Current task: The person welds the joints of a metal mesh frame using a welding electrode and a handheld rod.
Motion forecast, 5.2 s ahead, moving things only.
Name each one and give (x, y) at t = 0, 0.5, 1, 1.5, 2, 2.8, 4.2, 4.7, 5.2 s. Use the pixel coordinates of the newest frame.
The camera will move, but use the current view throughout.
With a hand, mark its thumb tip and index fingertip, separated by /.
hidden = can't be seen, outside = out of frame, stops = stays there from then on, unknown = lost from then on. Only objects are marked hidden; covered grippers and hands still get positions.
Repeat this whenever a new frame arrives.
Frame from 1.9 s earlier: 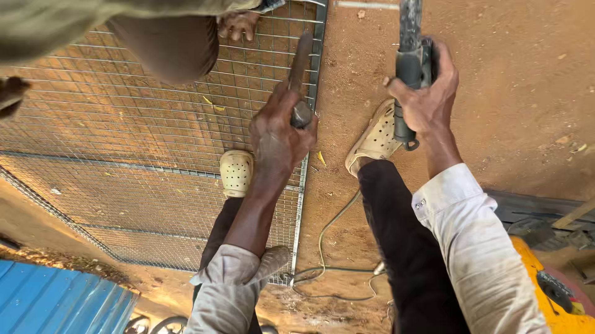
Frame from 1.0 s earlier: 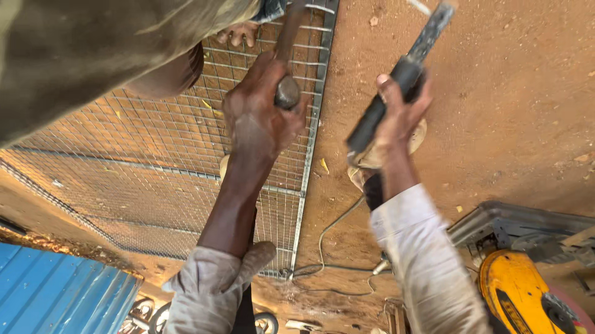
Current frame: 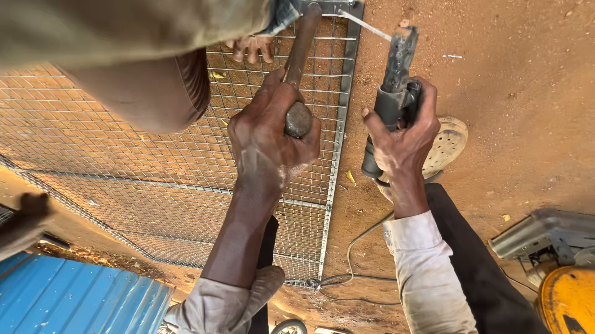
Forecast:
metal chisel rod: (297, 67) (297, 72) (298, 69) (298, 72) (299, 74) (300, 67) (311, 127) (322, 124) (321, 124)
black welding electrode holder with electrode: (390, 102) (388, 100) (389, 98) (388, 95) (389, 93) (521, 85) (458, 79) (444, 82) (435, 84)
left hand: (305, 106)/(298, 98) (312, 106)/(302, 100) (308, 111)/(298, 97) (313, 107)/(301, 99) (320, 101)/(306, 96) (308, 79)/(288, 28) (306, 137)/(305, 126) (316, 142)/(311, 111) (322, 147)/(318, 127)
right hand: (370, 111)/(403, 86) (364, 109)/(397, 83) (365, 106)/(400, 80) (364, 103)/(399, 78) (366, 101)/(400, 71) (495, 110)/(529, 44) (443, 98)/(460, 44) (428, 98)/(444, 50) (422, 99)/(435, 54)

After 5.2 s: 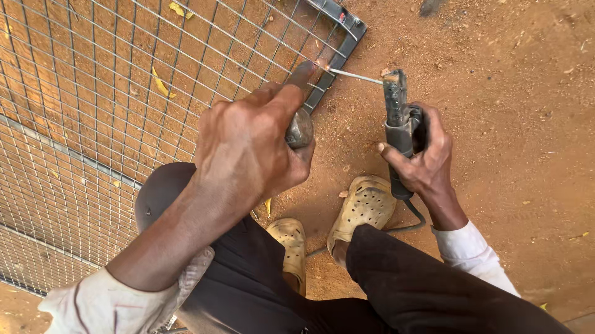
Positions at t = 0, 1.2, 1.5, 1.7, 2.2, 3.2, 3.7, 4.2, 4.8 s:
metal chisel rod: (298, 97) (298, 100) (298, 99) (298, 100) (302, 91) outside outside outside outside
black welding electrode holder with electrode: (399, 135) (401, 135) (403, 134) (401, 136) (515, 226) outside outside outside (320, 102)
left hand: (286, 126)/(292, 100) (297, 122)/(307, 92) (294, 125)/(300, 94) (294, 123)/(294, 105) (297, 134)/(309, 98) outside outside outside outside
right hand: (384, 142)/(408, 108) (384, 145)/(409, 110) (387, 145)/(410, 108) (383, 146)/(407, 111) (491, 214)/(530, 193) outside outside outside (335, 93)/(322, 97)

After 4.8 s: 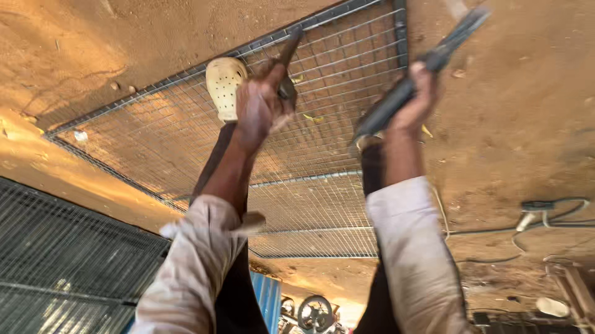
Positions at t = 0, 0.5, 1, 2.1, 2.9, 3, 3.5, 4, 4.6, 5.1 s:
metal chisel rod: (287, 61) (297, 71) (298, 66) (300, 72) (294, 66) (294, 67) (292, 72) (260, 88) (250, 83) (256, 88)
black welding electrode holder with electrode: (414, 82) (337, 108) (335, 97) (336, 99) (345, 99) (347, 98) (345, 112) (313, 112) (324, 57) (392, 32)
left hand: (280, 83)/(289, 73) (297, 98)/(296, 96) (300, 100)/(300, 95) (304, 99)/(302, 93) (300, 97)/(296, 93) (296, 99)/(296, 87) (291, 105)/(293, 94) (259, 117)/(262, 110) (254, 106)/(255, 97) (257, 99)/(256, 88)
right hand: (419, 73)/(412, 76) (321, 109)/(345, 97) (320, 100)/(341, 89) (320, 101)/(339, 91) (348, 98)/(339, 86) (351, 94)/(339, 82) (334, 109)/(353, 101) (298, 112)/(316, 103) (313, 70)/(325, 38) (389, 61)/(373, 1)

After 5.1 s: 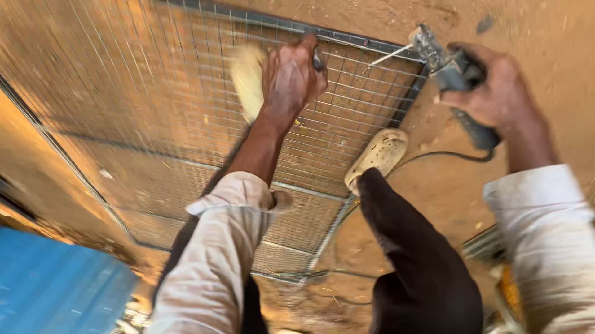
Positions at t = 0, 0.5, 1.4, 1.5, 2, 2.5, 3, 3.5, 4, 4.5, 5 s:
metal chisel rod: (314, 51) (292, 29) (310, 52) (313, 53) (314, 53) (307, 54) (317, 53) (315, 50) (315, 52) stops
black welding electrode holder with electrode: (457, 83) (392, 51) (389, 54) (387, 54) (384, 51) (369, 55) (391, 50) (387, 58) (384, 57) stops
left hand: (309, 62)/(312, 50) (302, 28)/(288, 26) (297, 58)/(300, 53) (298, 58)/(302, 44) (309, 57)/(309, 42) (305, 57)/(306, 42) (305, 69)/(313, 37) (303, 64)/(304, 46) (307, 64)/(308, 50) (312, 68)/(307, 54) (311, 66)/(310, 49)
right hand: (442, 103)/(457, 51) (382, 65)/(394, 20) (380, 66)/(391, 17) (379, 66)/(390, 17) (375, 64)/(385, 16) (372, 66)/(376, 22) (381, 70)/(392, 27) (376, 70)/(389, 24) (371, 69)/(382, 25) stops

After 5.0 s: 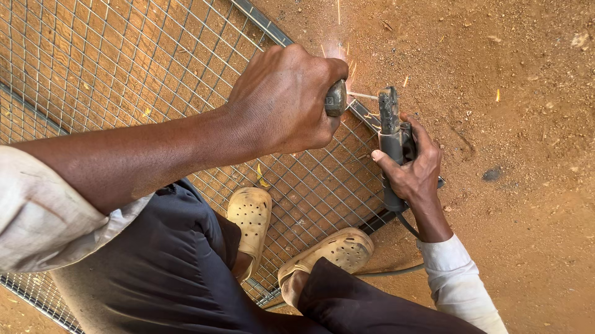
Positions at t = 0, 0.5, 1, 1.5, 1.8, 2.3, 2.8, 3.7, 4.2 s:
metal chisel rod: (336, 97) (336, 98) (335, 97) (331, 96) (326, 92) (300, 68) (251, 42) (276, 44) (270, 49)
black welding electrode holder with electrode: (392, 148) (391, 149) (391, 148) (405, 145) (426, 138) (437, 163) (457, 134) (373, 34) (373, 39)
left hand: (324, 107)/(333, 86) (322, 107)/(332, 86) (318, 107)/(327, 91) (313, 104)/(322, 87) (306, 98)/(316, 86) (277, 81)/(280, 82) (225, 58)/(233, 43) (249, 56)/(257, 30) (244, 63)/(254, 38)
right hand: (374, 153)/(404, 117) (375, 153)/(404, 116) (374, 153)/(402, 115) (386, 150)/(415, 116) (412, 140)/(426, 119) (435, 165)/(426, 128) (437, 140)/(461, 101) (367, 53)/outside (360, 59)/(363, 1)

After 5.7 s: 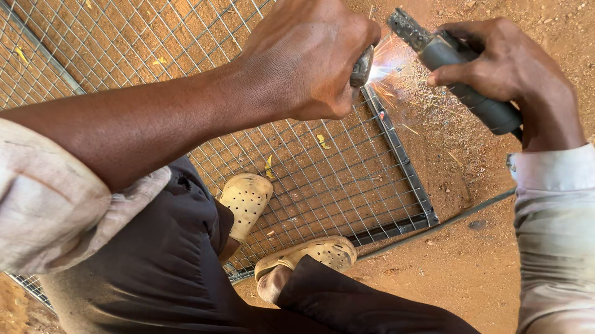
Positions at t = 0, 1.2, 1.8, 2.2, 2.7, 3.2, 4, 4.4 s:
metal chisel rod: (363, 67) (314, 70) (52, 252) outside outside outside hidden outside
black welding electrode holder with electrode: (452, 67) outside hidden hidden hidden hidden hidden outside
left hand: (339, 80)/(359, 49) (299, 103)/(322, 62) (55, 277)/(58, 240) outside outside outside unknown
right hand: (434, 81)/(446, 25) outside unknown

